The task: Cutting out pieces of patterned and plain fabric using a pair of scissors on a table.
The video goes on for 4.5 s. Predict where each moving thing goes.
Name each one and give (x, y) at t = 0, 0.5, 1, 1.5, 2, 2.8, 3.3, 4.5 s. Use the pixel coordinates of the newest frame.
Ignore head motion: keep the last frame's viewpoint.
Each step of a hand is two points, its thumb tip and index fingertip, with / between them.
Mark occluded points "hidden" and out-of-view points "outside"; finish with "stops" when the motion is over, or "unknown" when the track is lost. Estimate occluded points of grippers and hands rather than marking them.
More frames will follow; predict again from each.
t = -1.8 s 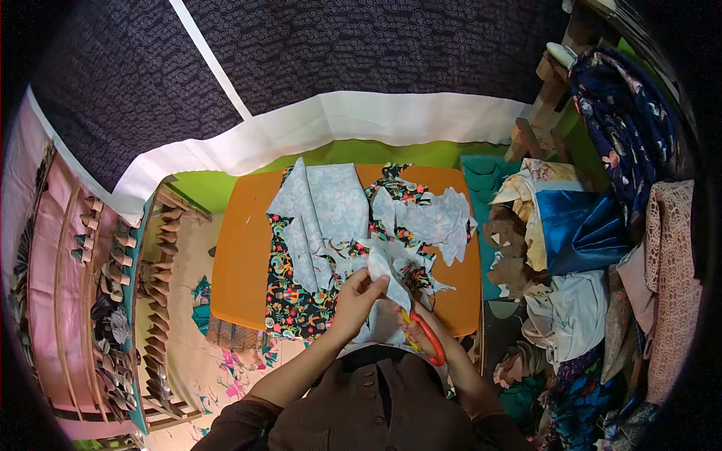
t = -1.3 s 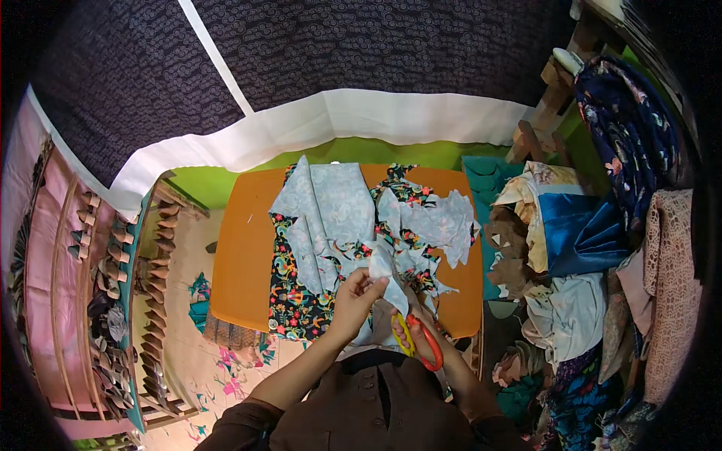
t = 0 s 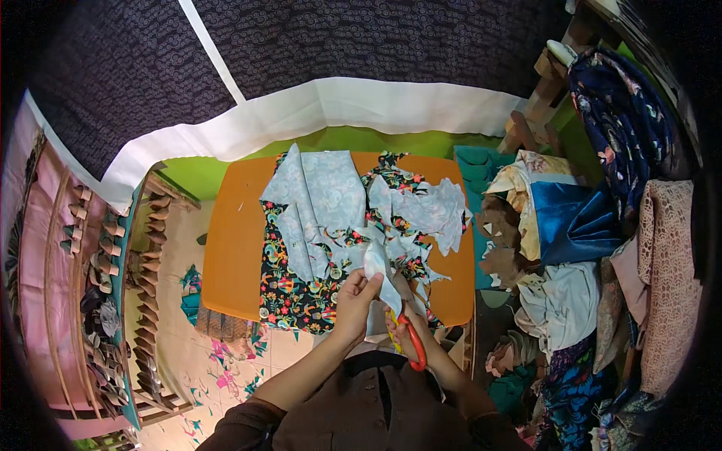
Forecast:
scissors with red and yellow handles: (400, 319) (379, 314) (346, 308) (313, 307) (289, 305) (282, 300) stops
floral fabric with pale blue backing: (334, 231) (328, 229) (314, 227) (300, 226) (294, 223) stops
left hand: (378, 274)/(379, 274) (344, 269)/(348, 270) (321, 284)/(325, 280) (284, 268)/(287, 270) (270, 261)/(270, 261) (271, 263)/(266, 267) (264, 254)/(265, 255) (273, 257)/(270, 259)
right hand: (390, 322)/(387, 308) (370, 327)/(370, 312) (339, 320)/(340, 308) (302, 324)/(310, 307) (277, 318)/(283, 299) (275, 306)/(276, 300) (276, 304)/(273, 300) (282, 297)/(279, 300)

